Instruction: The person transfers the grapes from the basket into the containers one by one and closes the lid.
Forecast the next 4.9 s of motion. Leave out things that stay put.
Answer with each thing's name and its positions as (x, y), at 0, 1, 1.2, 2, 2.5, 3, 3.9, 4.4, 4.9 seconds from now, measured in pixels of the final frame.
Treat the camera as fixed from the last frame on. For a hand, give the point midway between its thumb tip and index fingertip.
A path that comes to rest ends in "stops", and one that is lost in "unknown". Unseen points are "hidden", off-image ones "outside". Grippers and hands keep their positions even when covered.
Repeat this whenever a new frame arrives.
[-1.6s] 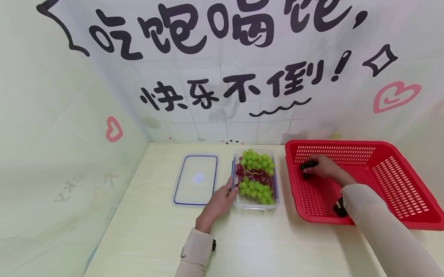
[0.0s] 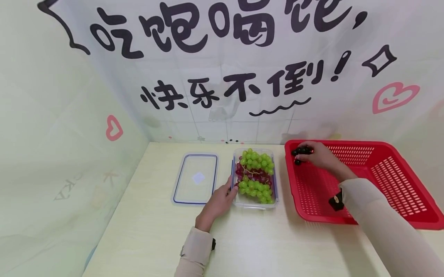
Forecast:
bunch of black grapes: (301, 153) (293, 148) (291, 148) (282, 152) (277, 155) (271, 162) (262, 166) (260, 167) (260, 170)
right hand: (290, 153) (281, 147) (280, 147) (273, 150) (267, 152) (261, 160) (255, 163) stops

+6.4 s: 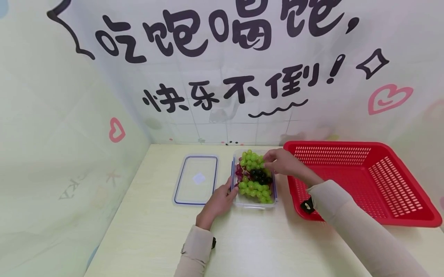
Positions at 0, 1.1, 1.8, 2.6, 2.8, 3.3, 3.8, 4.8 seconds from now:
left hand: (228, 180) (206, 176) (192, 175) (174, 174) (172, 174) (169, 175) (171, 177) (172, 185)
right hand: (257, 164) (228, 167) (214, 177) (208, 179) (206, 179) (205, 180) (206, 180) (207, 183)

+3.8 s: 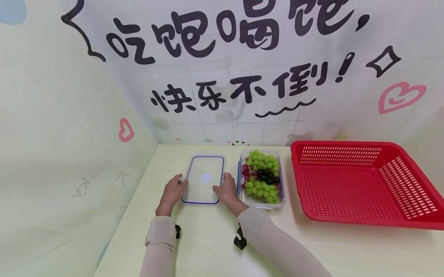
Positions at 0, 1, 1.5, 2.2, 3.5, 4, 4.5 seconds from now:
clear lid with blue rim: (204, 179) (203, 182) (201, 184) (199, 181) (207, 171) (215, 170) (224, 168)
left hand: (178, 177) (179, 185) (177, 188) (176, 184) (182, 174) (189, 172) (198, 169)
right hand: (213, 179) (214, 183) (213, 185) (212, 181) (221, 171) (228, 170) (239, 168)

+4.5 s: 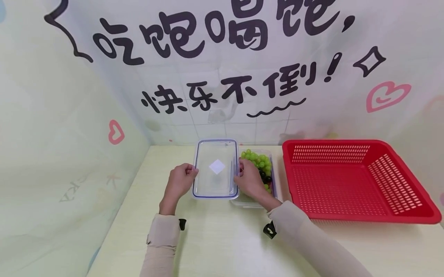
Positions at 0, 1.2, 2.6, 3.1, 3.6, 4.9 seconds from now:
clear lid with blue rim: (216, 168) (237, 165) (246, 153) (247, 148) (246, 145) (251, 149)
left hand: (190, 170) (211, 167) (217, 157) (217, 154) (217, 152) (220, 151)
right hand: (231, 168) (251, 164) (263, 155) (263, 152) (265, 150) (267, 151)

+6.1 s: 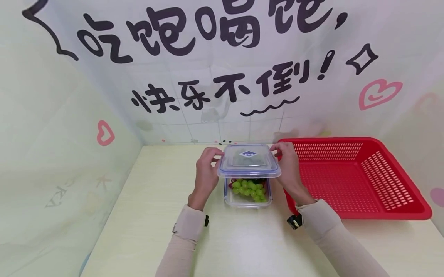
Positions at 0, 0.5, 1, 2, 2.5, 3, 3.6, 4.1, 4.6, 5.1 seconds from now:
clear lid with blue rim: (248, 160) (247, 161) (246, 165) (247, 170) stops
left hand: (217, 156) (217, 158) (218, 161) (223, 166) (223, 166) (222, 166) (223, 169) (222, 171) (227, 165) (227, 160)
right hand: (263, 155) (259, 156) (257, 163) (258, 171) (258, 170) (257, 160) stops

